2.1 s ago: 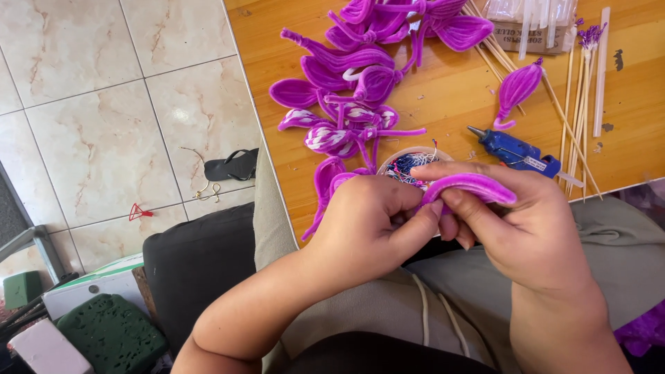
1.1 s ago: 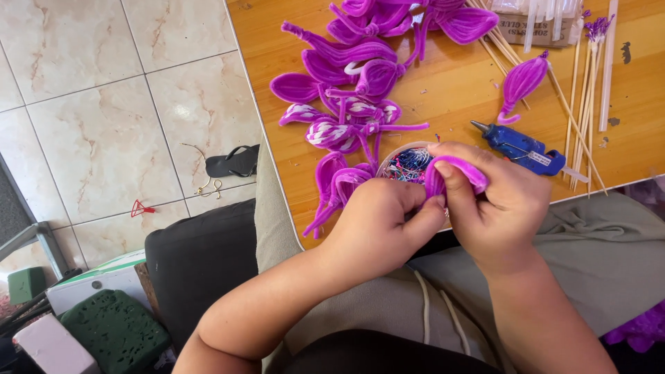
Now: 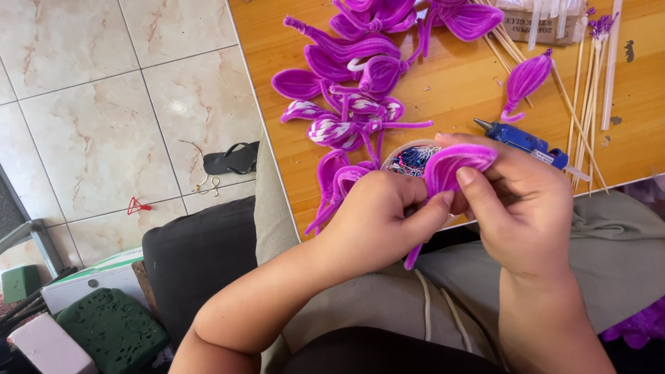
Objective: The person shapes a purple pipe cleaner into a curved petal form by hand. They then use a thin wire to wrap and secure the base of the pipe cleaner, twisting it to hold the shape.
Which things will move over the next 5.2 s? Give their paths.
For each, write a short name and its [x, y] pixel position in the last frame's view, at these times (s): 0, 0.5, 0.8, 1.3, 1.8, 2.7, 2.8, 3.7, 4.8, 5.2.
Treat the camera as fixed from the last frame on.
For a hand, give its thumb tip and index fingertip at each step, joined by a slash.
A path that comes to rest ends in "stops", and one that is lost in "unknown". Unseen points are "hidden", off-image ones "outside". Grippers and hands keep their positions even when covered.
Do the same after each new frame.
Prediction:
purple pipe cleaner petal: [451, 165] [454, 164] [458, 162] [446, 153] [465, 145] [485, 168] [496, 164] [428, 124] [414, 152] [415, 156]
left hand: [448, 201]/[402, 227] [451, 193]/[418, 219] [445, 188]/[402, 211] [448, 183]/[459, 178] [456, 180]/[431, 205] [471, 201]/[438, 222] [475, 200]/[452, 216] [464, 179]/[471, 166] [456, 188]/[471, 181] [460, 192]/[471, 189]
right hand: [463, 164]/[450, 148] [466, 164]/[446, 142] [469, 165]/[453, 135] [454, 186]/[469, 174] [475, 184]/[476, 162] [464, 156]/[453, 153] [473, 157]/[454, 155] [469, 181]/[475, 164] [467, 201]/[449, 176] [454, 207]/[462, 186]

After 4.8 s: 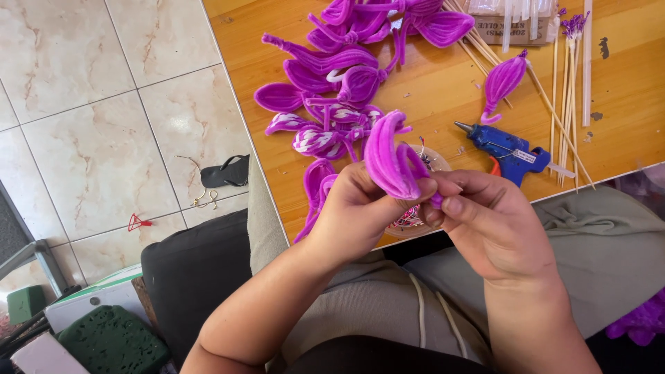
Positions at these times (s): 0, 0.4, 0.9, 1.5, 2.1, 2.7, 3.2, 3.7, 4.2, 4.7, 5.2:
purple pipe cleaner petal: [391, 158] [391, 162] [381, 153] [407, 162] [416, 139] [447, 143] [417, 171] [401, 149] [407, 164] [425, 178] [416, 181]
left hand: [431, 191]/[446, 184] [433, 195]/[444, 192] [427, 178]/[437, 174] [438, 189]/[437, 197] [439, 196]/[427, 201] [403, 196]/[398, 206] [439, 199]/[450, 155] [404, 136]/[411, 132] [400, 159]/[431, 140] [414, 188]/[449, 135] [390, 187]/[393, 170]
right hand: [446, 204]/[427, 180] [433, 210]/[439, 189] [438, 185]/[439, 192] [453, 207]/[456, 212] [452, 202]/[451, 201] [499, 171]/[493, 161] [494, 186]/[496, 179] [400, 265]/[395, 254] [501, 176]/[480, 176] [434, 177]/[448, 166] [449, 180]/[443, 174]

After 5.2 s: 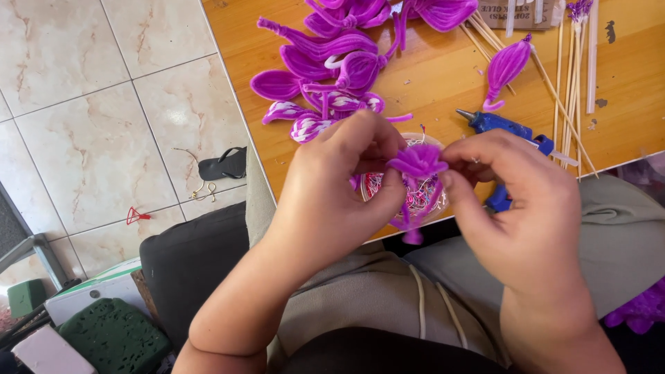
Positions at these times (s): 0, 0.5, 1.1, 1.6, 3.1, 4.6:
purple pipe cleaner petal: [417, 169] [422, 178] [428, 189] [433, 202] [440, 159] [435, 177]
left hand: [390, 175]/[393, 157] [407, 170]/[417, 140] [441, 180]/[437, 170] [440, 185]/[413, 188] [441, 129]/[397, 177] [467, 146]/[416, 175]
right hand: [451, 168]/[444, 162] [450, 165]/[451, 159] [449, 163]/[448, 159] [464, 192]/[458, 182] [437, 198]/[440, 196] [450, 182]/[469, 191]

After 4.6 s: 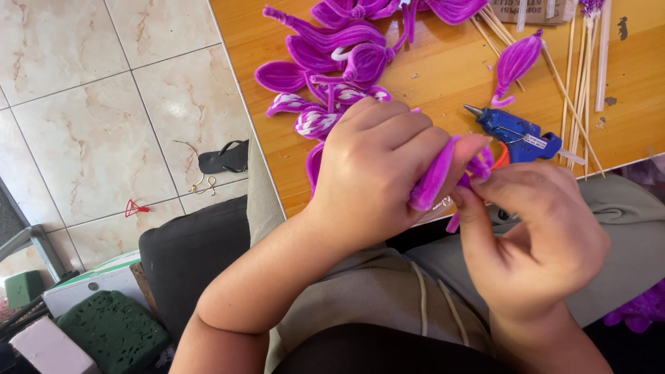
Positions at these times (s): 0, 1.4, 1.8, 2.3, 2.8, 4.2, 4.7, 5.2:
purple pipe cleaner petal: [445, 171] [425, 171] [420, 168] [431, 181] [432, 191] [445, 199] [426, 226] [429, 173]
left hand: [481, 140]/[426, 169] [461, 160]/[443, 183] [453, 136]/[434, 175] [465, 141]/[429, 168] [466, 152]/[443, 174] [455, 198]/[458, 179] [463, 226]/[461, 203] [458, 136]/[434, 154]
right hand: [459, 177]/[479, 186] [475, 175]/[478, 171] [503, 197]/[507, 182] [484, 192]/[496, 188] [458, 203]/[467, 151] [492, 166]/[491, 179] [456, 206]/[440, 227] [438, 191]/[434, 200]

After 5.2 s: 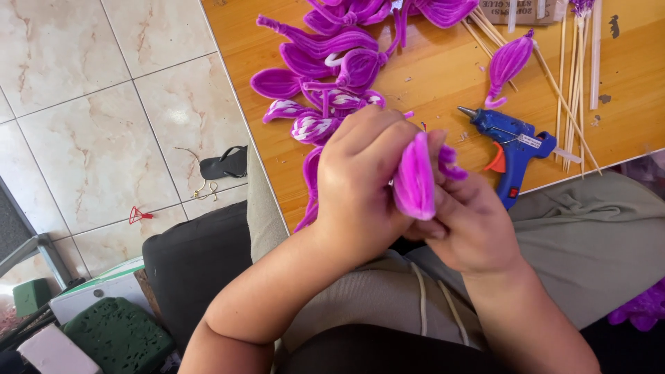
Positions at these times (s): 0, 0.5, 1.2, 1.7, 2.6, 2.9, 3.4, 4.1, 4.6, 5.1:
purple pipe cleaner petal: [418, 177] [376, 110] [382, 138] [392, 145] [396, 179] [420, 190] [415, 210] [391, 162] [425, 216] [440, 176]
left hand: [441, 140]/[420, 159] [371, 125]/[360, 107] [411, 126]/[385, 166] [416, 120]/[410, 145] [430, 148]/[427, 170] [448, 154]/[430, 159] [456, 194]/[437, 186] [419, 136]/[419, 160] [461, 209]/[435, 202] [471, 215]/[425, 152]
right hand: [429, 194]/[426, 203] [421, 217]/[399, 214] [449, 175]/[437, 186] [483, 189]/[477, 185] [458, 180]/[452, 171] [445, 210]/[433, 195] [435, 184]/[440, 206] [437, 195]/[436, 191] [475, 167]/[481, 183] [448, 179]/[448, 208]

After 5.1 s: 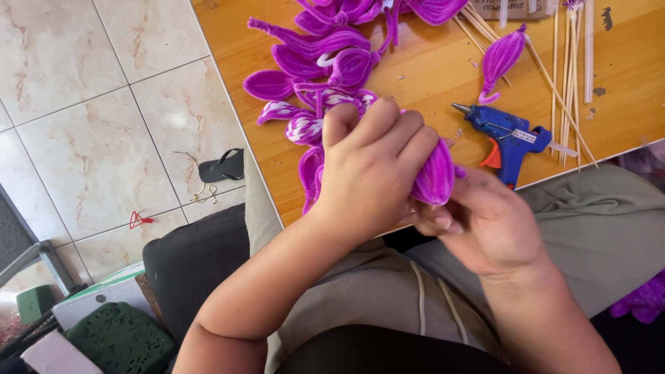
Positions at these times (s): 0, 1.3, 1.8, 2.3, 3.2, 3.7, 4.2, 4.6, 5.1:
purple pipe cleaner petal: [434, 173] [432, 204] [429, 174] [475, 142] [438, 116] [461, 143] [410, 104] [429, 115] [468, 133]
left hand: [464, 211]/[418, 150] [465, 201]/[442, 175] [446, 170]/[423, 177] [471, 188]/[455, 182] [455, 153]/[481, 164] [460, 162]/[457, 186] [430, 125]/[446, 132] [445, 146]/[459, 159] [464, 158]/[465, 179]
right hand: [443, 176]/[444, 205] [452, 193]/[443, 208] [452, 179]/[455, 174] [465, 182]/[458, 180] [484, 195]/[466, 160] [465, 189]/[461, 184] [486, 172]/[460, 165] [449, 198]/[437, 202] [507, 178]/[505, 140]

